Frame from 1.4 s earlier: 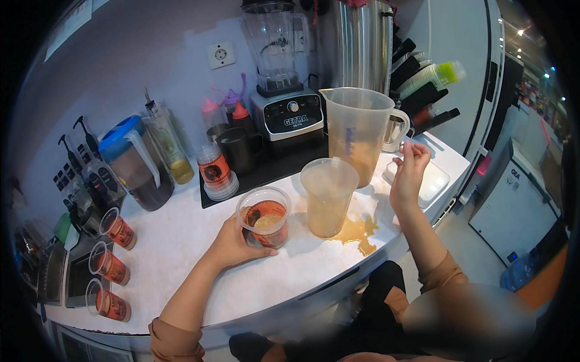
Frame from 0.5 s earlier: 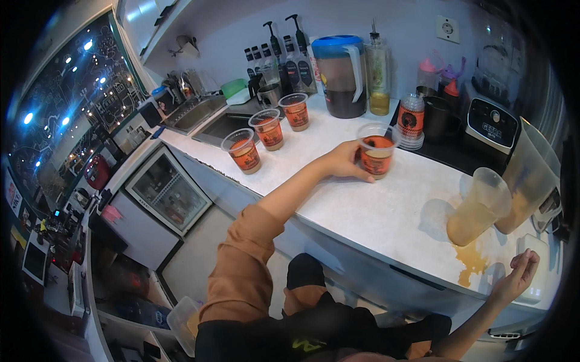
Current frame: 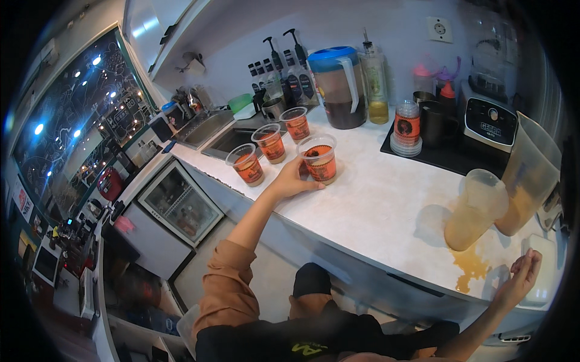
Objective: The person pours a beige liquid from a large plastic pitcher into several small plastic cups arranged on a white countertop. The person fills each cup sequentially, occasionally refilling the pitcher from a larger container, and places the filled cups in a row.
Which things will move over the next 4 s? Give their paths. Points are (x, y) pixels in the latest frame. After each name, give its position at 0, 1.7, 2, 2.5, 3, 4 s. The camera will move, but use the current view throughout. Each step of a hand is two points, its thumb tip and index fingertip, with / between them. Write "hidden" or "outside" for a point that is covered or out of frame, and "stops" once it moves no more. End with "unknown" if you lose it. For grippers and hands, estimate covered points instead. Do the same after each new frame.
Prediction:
left hand: (323, 189)/(316, 157) (342, 323)/(324, 299) (346, 360)/(346, 355) outside (326, 361)/(328, 360) (214, 302)/(235, 283)
right hand: (531, 252)/(527, 254) (434, 316)/(445, 302) outside/(329, 348) outside/(317, 356) outside/(308, 350) (252, 325)/(255, 310)

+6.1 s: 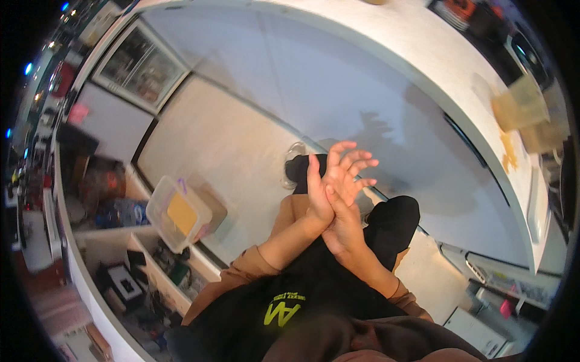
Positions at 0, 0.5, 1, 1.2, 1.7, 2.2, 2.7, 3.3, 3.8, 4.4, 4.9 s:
large translucent measuring pitcher: (546, 134) (546, 134) (546, 134) (546, 134) (546, 120) hidden (306, 133) (341, 186) (330, 183) (325, 187) (321, 190)
left hand: (303, 154)/(350, 142) (283, 167)/(330, 146) (285, 177)/(322, 156) (310, 201)/(306, 176) (282, 190)/(270, 178) (268, 189)/(245, 177) (246, 199)/(234, 193) (268, 183)/(263, 176) (283, 173)/(283, 171) (158, 216)/(165, 193) (178, 205)/(190, 199)
right hand: (321, 194)/(324, 173) (312, 210)/(310, 183) (321, 224)/(322, 194) (463, 199)/(471, 179) unknown

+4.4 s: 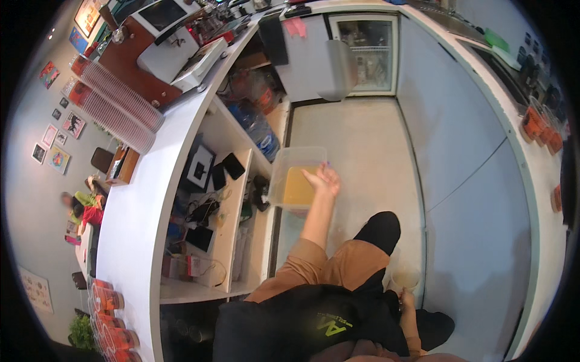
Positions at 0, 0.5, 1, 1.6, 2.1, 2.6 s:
left hand: (300, 171)/(325, 165) (331, 186)/(340, 191) (326, 185)/(362, 182) (375, 224)/(401, 243) (337, 212)/(357, 215) (298, 208)/(305, 209)
right hand: (404, 285)/(399, 293) (399, 285)/(394, 292) (397, 284)/(393, 292) (392, 271)/(389, 280) (398, 289)/(397, 295) (393, 298)/(397, 300)

